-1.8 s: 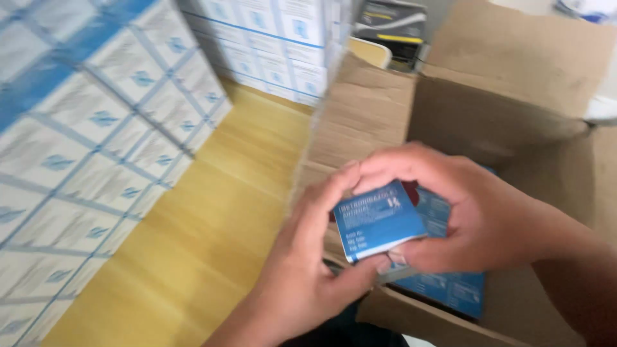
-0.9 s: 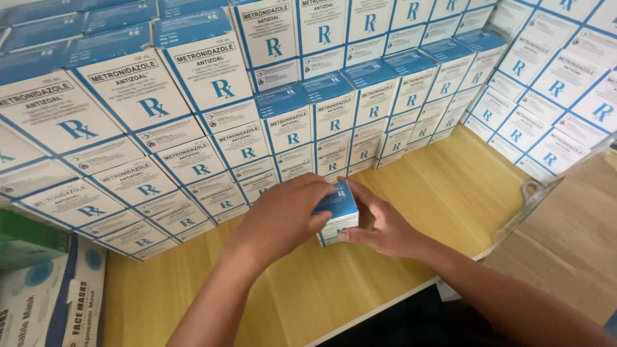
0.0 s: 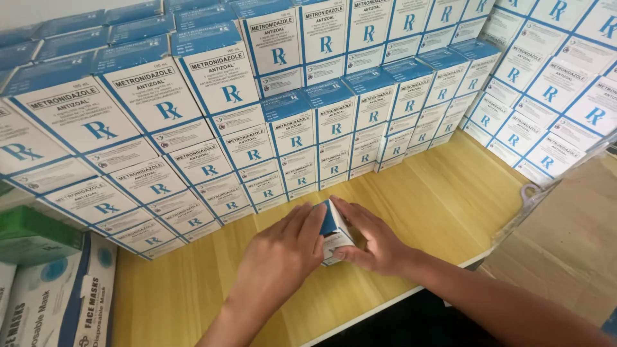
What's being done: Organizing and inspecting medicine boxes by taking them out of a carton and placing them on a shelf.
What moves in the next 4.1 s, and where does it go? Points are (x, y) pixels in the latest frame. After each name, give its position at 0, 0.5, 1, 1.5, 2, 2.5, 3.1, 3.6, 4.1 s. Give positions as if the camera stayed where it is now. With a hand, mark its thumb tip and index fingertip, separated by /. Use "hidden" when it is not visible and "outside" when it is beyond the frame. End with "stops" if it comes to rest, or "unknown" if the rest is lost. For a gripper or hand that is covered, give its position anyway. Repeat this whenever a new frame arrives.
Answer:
blue and white Metronidazole box: (334, 234) (319, 241) (322, 239) (323, 220) (328, 224) (340, 219) (345, 217) (348, 233) (335, 221)
folded white paper leaflet: hidden hidden (325, 216) (325, 211) (338, 205) (377, 172) (400, 210) stops
clear plastic medicine bottle: hidden hidden hidden hidden hidden (346, 209) (347, 211) (359, 221) (375, 222)
left hand: (317, 238)/(315, 209) (296, 202)/(317, 214) (300, 209)/(301, 199) (342, 242)/(309, 218) (349, 241)/(319, 215) (348, 241)/(320, 223) (348, 244)/(321, 220) (357, 256)/(338, 229) (355, 260)/(323, 220)
right hand: (337, 255)/(337, 198) (336, 255)/(320, 243) (341, 246)/(339, 206) (342, 233)/(346, 207) (341, 244)/(333, 211) (396, 169)/(398, 149) (383, 188)/(379, 178) (368, 219)/(362, 207) (417, 171)/(396, 180)

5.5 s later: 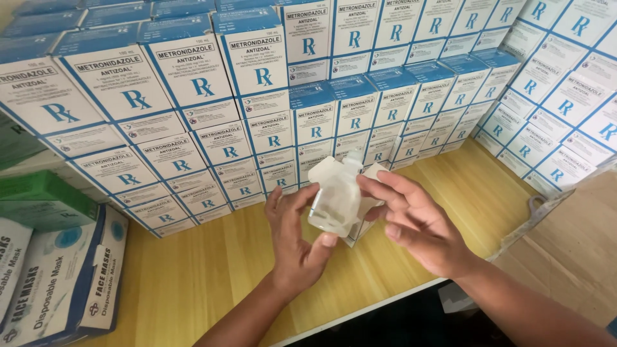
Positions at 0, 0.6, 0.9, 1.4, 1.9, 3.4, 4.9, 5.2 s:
blue and white Metronidazole box: (355, 220) (355, 220) (355, 220) (369, 214) (372, 219) (372, 230) (367, 226) (369, 224)
folded white paper leaflet: (417, 208) (417, 208) (417, 208) (417, 208) (417, 208) (379, 205) hidden hidden
clear plastic medicine bottle: (337, 199) (352, 206) (377, 214) (374, 192) (368, 213) hidden hidden hidden
left hand: (339, 234)/(311, 189) (365, 241)/(327, 204) (379, 255)/(361, 218) (361, 231)/(344, 197) (356, 240)/(346, 203) (368, 214)/(373, 209) (362, 216)/(345, 144) (359, 217)/(361, 197)
right hand: (391, 229)/(380, 174) (392, 227)/(383, 173) (392, 217)/(397, 166) (385, 207)/(401, 177) (410, 177)/(403, 169) (391, 217)/(387, 210) (382, 223)/(383, 191) (382, 219)/(402, 179)

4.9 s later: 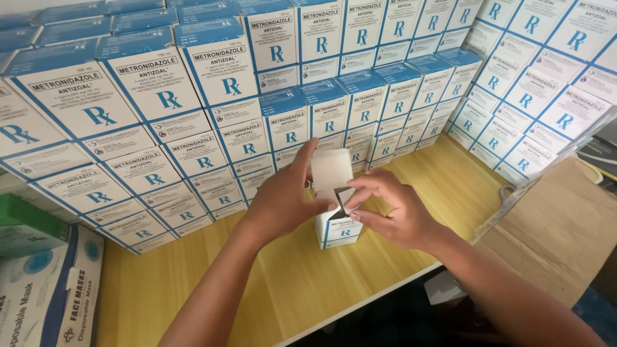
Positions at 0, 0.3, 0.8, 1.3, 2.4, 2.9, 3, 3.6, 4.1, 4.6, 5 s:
blue and white Metronidazole box: (337, 220) (339, 218) (338, 220) (339, 219) (338, 220) (343, 212) (337, 212) (286, 65) (278, 62) stops
left hand: (333, 211)/(312, 141) (330, 212)/(332, 192) (332, 225)/(334, 199) (333, 226)/(335, 200) (333, 229)/(335, 204) (337, 230)/(334, 195) (328, 221)/(328, 188) (303, 148)/(286, 107) (282, 146)/(271, 109) (278, 151)/(273, 106) (287, 157)/(272, 106)
right hand: (354, 216)/(351, 184) (353, 211)/(368, 171) (355, 213)/(355, 204) (355, 213)/(355, 205) (353, 217)/(355, 207) (341, 231)/(345, 196) (341, 231)/(342, 198) (297, 98)/(306, 47) (289, 123)/(291, 81) (291, 158)/(285, 104) (292, 166)/(284, 112)

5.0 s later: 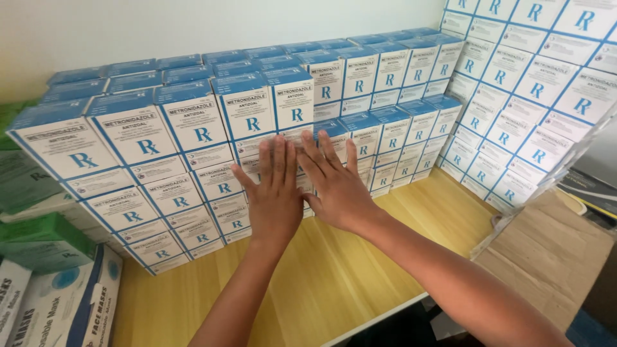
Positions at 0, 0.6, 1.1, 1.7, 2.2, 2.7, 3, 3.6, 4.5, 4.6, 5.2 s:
blue and white Metronidazole box: hidden hidden hidden hidden hidden hidden outside (372, 225) (351, 250) (351, 250) (331, 255)
left hand: (300, 189)/(289, 145) (385, 239)/(382, 187) outside outside outside outside outside/(601, 300) (364, 227)/(364, 190) (344, 261)/(335, 237) (339, 253)/(339, 221) (304, 225)/(320, 231)
right hand: (304, 197)/(299, 150) (483, 216)/(507, 172) outside outside outside outside outside/(597, 338) (376, 237)/(368, 186) (347, 269)/(348, 215) (347, 264)/(347, 211) (340, 270)/(329, 242)

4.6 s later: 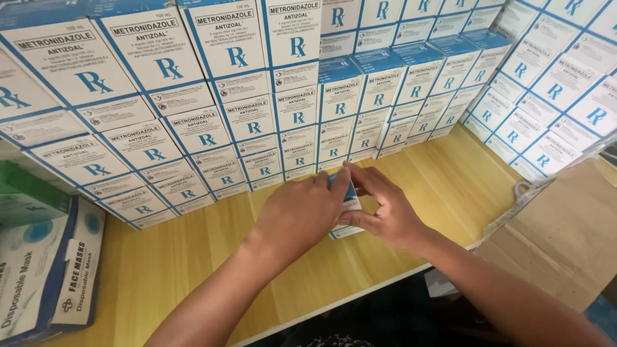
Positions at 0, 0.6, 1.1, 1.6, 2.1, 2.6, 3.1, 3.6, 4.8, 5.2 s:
blue and white Metronidazole box: (344, 206) (321, 211) (321, 219) (332, 210) (321, 219) (328, 206) (332, 205) (322, 214) (319, 204) (319, 204)
folded white paper leaflet: hidden hidden (325, 204) (338, 196) (330, 203) (366, 157) hidden hidden (372, 197) (372, 197)
clear plastic medicine bottle: hidden hidden hidden hidden hidden (333, 201) (335, 201) (327, 200) (337, 186) (329, 183)
left hand: (331, 208)/(334, 174) (295, 177)/(313, 184) (317, 196)/(312, 195) (340, 243)/(334, 178) (334, 233)/(327, 175) (339, 231)/(321, 214) (349, 225)/(322, 196) (341, 225)/(307, 162) (351, 222)/(315, 188) (345, 222)/(301, 177)
right hand: (340, 220)/(344, 163) (331, 227)/(320, 197) (340, 226)/(342, 198) (348, 219)/(361, 151) (338, 228)/(339, 204) (381, 161)/(382, 146) (359, 186)/(357, 171) (333, 189)/(334, 176) (368, 165)/(355, 140) (370, 168)/(360, 137)

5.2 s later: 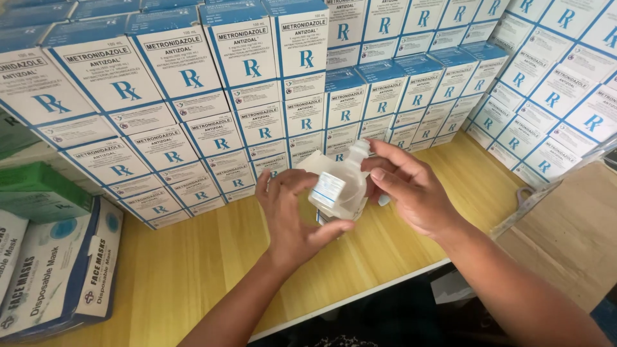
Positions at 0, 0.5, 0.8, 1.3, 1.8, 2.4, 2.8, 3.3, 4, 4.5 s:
blue and white Metronidazole box: (332, 200) (332, 200) (332, 200) (345, 208) (347, 206) stops
folded white paper leaflet: (384, 200) (384, 200) (384, 200) (384, 200) (384, 200) (410, 148) (390, 191) (374, 183) (349, 190) (361, 193)
clear plastic medicine bottle: (341, 187) (323, 180) (346, 183) (352, 179) (349, 200) stops
left hand: (356, 226)/(314, 182) (291, 198)/(305, 176) (358, 219)/(319, 183) (349, 218)/(314, 165) (346, 222)/(327, 168) (303, 178)/(300, 155) (354, 169)/(373, 154) (339, 152)/(340, 152) (331, 194)/(327, 199) (325, 186)/(332, 174)
right hand: (380, 174)/(370, 145) (379, 186)/(368, 144) (379, 183)/(375, 139) (361, 199)/(370, 154) (374, 183)/(362, 174) (413, 146)/(422, 130) (396, 185)/(393, 175) (429, 173)/(418, 171) (362, 203)/(363, 192) (375, 177)/(375, 168)

